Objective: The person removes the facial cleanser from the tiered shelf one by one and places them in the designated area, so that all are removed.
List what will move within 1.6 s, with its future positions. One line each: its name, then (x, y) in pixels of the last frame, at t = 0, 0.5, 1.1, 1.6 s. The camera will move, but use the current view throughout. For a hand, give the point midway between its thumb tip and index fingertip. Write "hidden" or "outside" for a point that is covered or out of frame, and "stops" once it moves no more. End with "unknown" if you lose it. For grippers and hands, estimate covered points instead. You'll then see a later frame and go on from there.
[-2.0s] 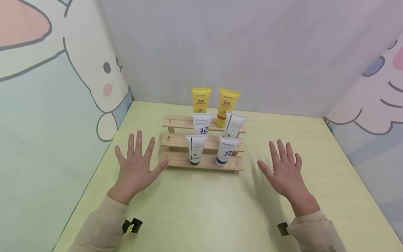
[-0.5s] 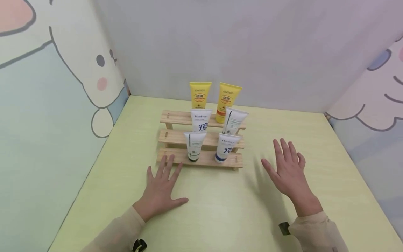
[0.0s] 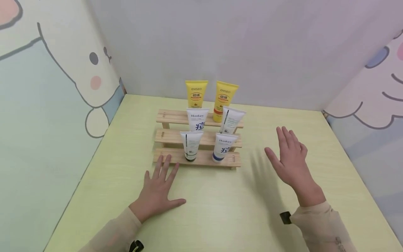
right hand: (275, 138) (264, 86) (231, 83) (228, 83)

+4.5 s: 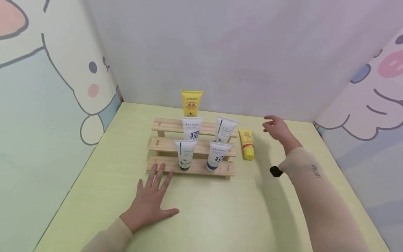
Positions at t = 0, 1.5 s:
right hand: (266, 120) (209, 87)

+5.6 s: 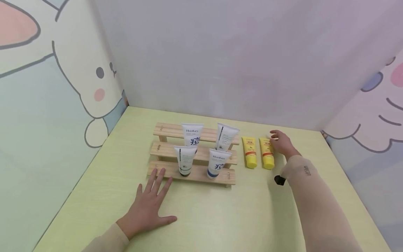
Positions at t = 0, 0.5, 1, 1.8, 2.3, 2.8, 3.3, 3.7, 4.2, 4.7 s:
white cleanser tube with green cap: (225, 140) (225, 140) (225, 140) (225, 140) (236, 143) (278, 148) (292, 159) (287, 156) stops
right hand: (274, 136) (287, 115) (255, 121) (231, 131) (246, 127) (288, 125) (300, 141) (297, 139) (300, 141) (303, 130)

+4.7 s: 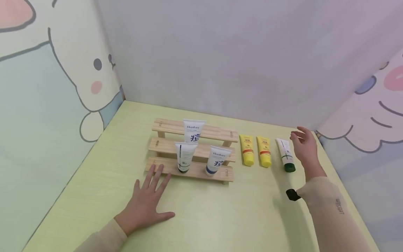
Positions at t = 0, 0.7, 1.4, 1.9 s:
right hand: (300, 129) (244, 128) (195, 125) (193, 123)

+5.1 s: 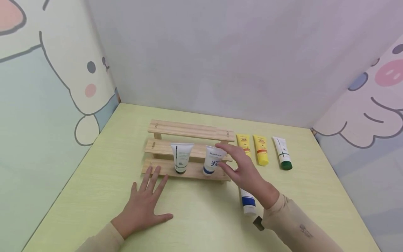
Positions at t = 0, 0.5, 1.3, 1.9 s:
white and blue Hunkey cleanser tube: (213, 161) (213, 161) (271, 186) (269, 192)
right hand: (218, 157) (218, 154) (272, 167) (270, 176)

